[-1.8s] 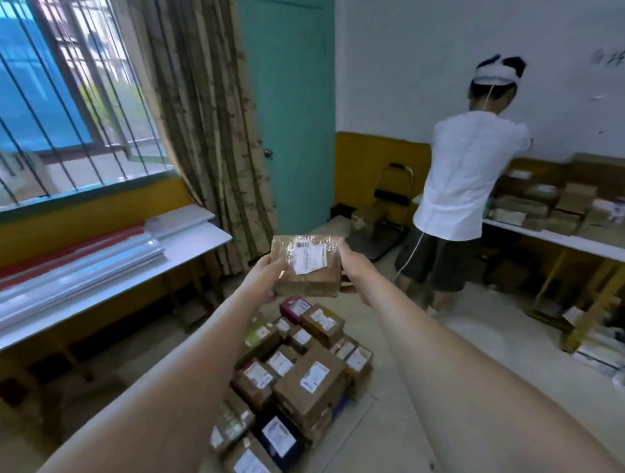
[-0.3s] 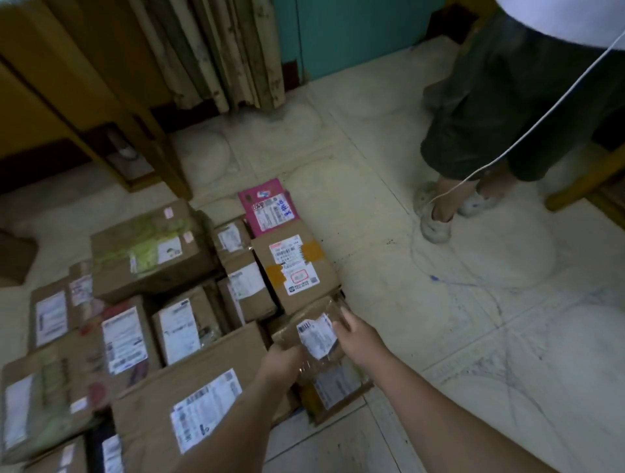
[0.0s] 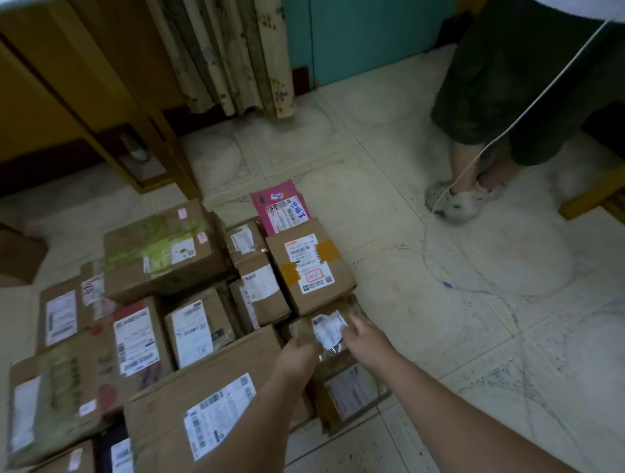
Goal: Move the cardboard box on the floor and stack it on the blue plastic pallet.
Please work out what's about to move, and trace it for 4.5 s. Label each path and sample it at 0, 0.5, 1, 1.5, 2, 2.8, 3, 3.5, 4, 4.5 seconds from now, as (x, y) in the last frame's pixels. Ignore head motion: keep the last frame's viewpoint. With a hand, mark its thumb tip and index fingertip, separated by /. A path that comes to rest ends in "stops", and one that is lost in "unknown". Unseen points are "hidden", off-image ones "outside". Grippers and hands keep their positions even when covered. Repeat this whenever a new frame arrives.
small clear-taped cardboard box with crumpled white label: (328, 332) (311, 347) stops
medium cardboard box with red-stamped white label: (19, 257) (19, 257) (19, 257) (19, 257) (19, 257) (24, 257) outside outside hidden outside
left hand: (320, 345)/(321, 346) outside unknown
right hand: (344, 323)/(346, 310) outside/(83, 140) unknown

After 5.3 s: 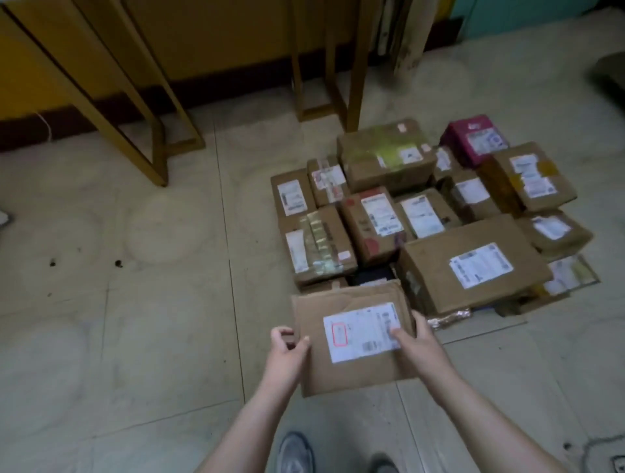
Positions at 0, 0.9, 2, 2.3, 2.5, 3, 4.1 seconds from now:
medium cardboard box with red-stamped white label: (353, 336) (379, 303) (491, 270) stops
left hand: (305, 337)/(295, 335) (348, 325)/(330, 304) (307, 290)/(296, 277) (306, 293)/(302, 276) (284, 254)/(271, 241) (286, 188)/(276, 171) (362, 115)/(355, 136)
right hand: (390, 330)/(404, 310) (399, 306)/(409, 276) (295, 275)/(284, 273) (294, 276)/(288, 268) (321, 225)/(316, 216) (319, 165)/(316, 147) (415, 137)/(430, 137)

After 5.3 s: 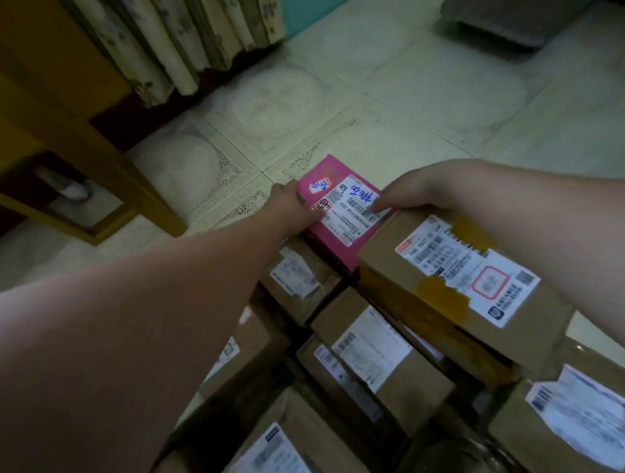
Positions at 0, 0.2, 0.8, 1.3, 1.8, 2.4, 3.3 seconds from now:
left hand: (327, 213)/(304, 193) (329, 226)/(305, 202) (466, 264)/(447, 200) (570, 336)/(543, 256) (563, 433)/(549, 325) outside unknown
right hand: (365, 215)/(381, 217) (374, 216)/(382, 222) (508, 249)/(487, 312) outside/(614, 368) outside outside outside

